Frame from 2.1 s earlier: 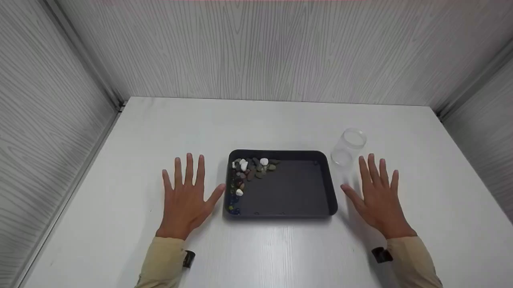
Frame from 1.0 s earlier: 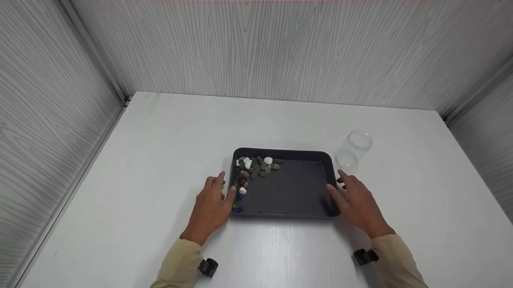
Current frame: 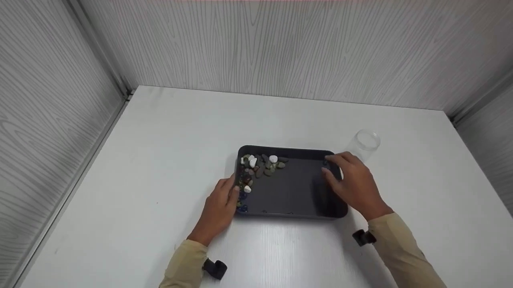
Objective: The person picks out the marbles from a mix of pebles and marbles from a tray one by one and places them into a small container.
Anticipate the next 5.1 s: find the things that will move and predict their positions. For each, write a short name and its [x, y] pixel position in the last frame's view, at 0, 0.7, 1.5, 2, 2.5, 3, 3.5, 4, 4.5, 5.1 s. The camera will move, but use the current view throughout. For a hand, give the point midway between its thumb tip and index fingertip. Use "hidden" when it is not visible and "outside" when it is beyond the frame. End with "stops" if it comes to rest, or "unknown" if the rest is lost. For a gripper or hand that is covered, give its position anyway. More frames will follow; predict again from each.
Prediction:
clear glass marble: [326, 163] hidden hidden hidden hidden [346, 139] [373, 132] [370, 136] [343, 158] [343, 158]
right hand: [322, 161] [323, 157] [324, 157] [324, 155] [324, 153] [343, 136] [370, 130] [369, 130] [364, 127] [310, 131]

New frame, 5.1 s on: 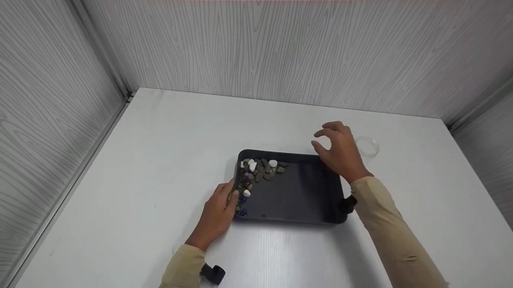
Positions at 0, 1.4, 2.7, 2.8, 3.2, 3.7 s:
pale green glass marble: hidden hidden hidden hidden [256, 151] [285, 135]
right hand: [311, 137] [243, 158] [244, 159] [244, 158] [255, 147] [281, 133]

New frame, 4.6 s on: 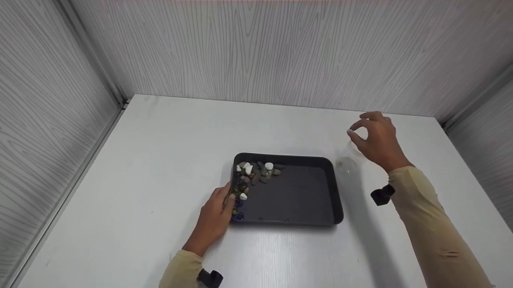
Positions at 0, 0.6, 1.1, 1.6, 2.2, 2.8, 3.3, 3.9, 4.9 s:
pale green glass marble: [349, 131] [363, 138] [350, 157] hidden hidden hidden hidden hidden hidden
right hand: [346, 129] [361, 136] [360, 136] [339, 136] [288, 147] [251, 175] [238, 189] [237, 194] [239, 196]

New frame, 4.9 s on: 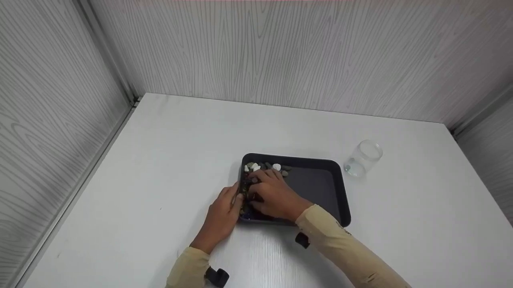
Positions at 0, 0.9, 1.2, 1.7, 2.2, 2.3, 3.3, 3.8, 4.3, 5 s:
light blue glass marble: hidden [303, 162] [331, 149] [363, 144] [378, 145] [377, 145] hidden hidden hidden hidden
right hand: [247, 196] [300, 159] [329, 148] [360, 142] [376, 143] [376, 142] [326, 143] [269, 175] [249, 197] [244, 205]

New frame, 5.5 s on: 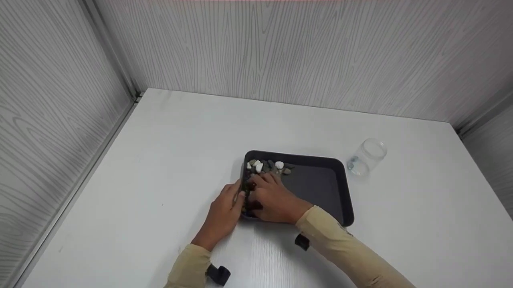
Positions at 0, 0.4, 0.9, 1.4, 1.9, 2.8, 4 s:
dark blue glass marble: hidden hidden [268, 190] [305, 166] [351, 148] [383, 142] hidden
right hand: [248, 204] [249, 201] [265, 186] [302, 165] [349, 146] [381, 138] [310, 147]

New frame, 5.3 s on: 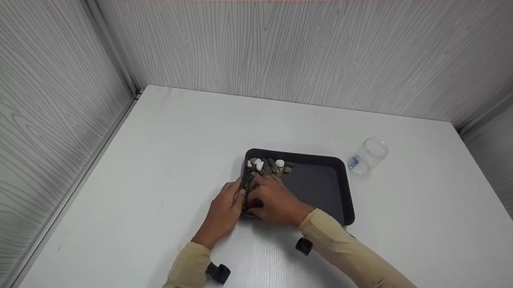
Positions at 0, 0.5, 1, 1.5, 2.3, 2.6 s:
blue glass marble: hidden hidden hidden hidden [268, 181] [297, 164]
right hand: [245, 205] [241, 205] [243, 206] [245, 205] [267, 178] [292, 162]

